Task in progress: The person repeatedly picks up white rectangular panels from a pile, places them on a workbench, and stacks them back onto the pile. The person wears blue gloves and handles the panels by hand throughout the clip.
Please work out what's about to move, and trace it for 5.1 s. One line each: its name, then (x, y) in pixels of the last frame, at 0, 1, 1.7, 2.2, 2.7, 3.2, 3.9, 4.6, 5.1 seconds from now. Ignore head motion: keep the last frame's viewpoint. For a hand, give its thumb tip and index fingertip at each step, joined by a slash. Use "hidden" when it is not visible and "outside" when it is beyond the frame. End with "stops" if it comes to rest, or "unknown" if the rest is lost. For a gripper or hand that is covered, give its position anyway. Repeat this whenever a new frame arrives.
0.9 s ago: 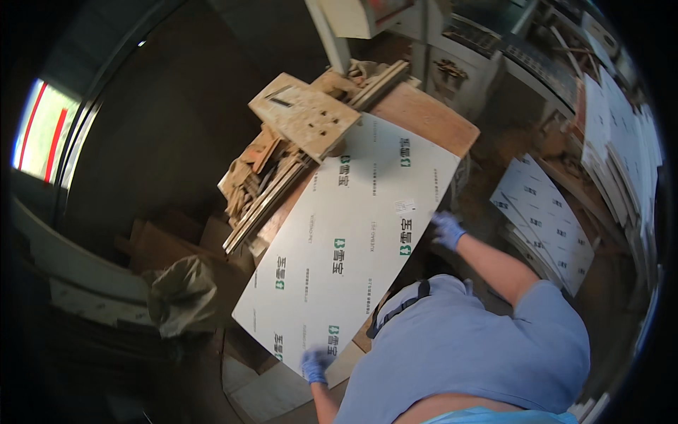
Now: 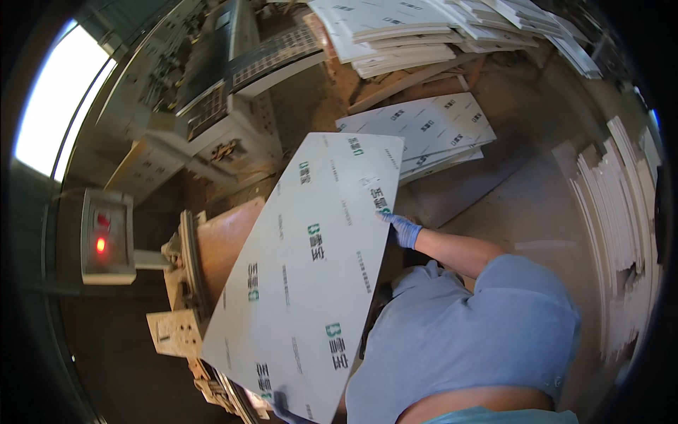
white printed rectangular panel: (307, 260) (407, 128) (434, 85) stops
white printed rectangular panel: (376, 15) (376, 15) (378, 22) (350, 19) (333, 71) (320, 124) (301, 121) (291, 114) (299, 115)
left hand: (276, 373)/(274, 363) (364, 145)/(358, 140) (357, 54)/(350, 51) (342, 47)/(343, 50) (299, 131)/(302, 131) (295, 250)/(300, 246) (390, 217)/(344, 224) (382, 202)/(337, 213) (372, 203)/(326, 211)
right hand: (376, 212)/(369, 216) (412, 155)/(404, 162) (443, 38)/(454, 38) (402, 55)/(406, 52) (397, 65)/(384, 74) (383, 70)/(372, 74) (352, 78)/(346, 82) (337, 73)/(338, 73) (330, 107)/(326, 92)

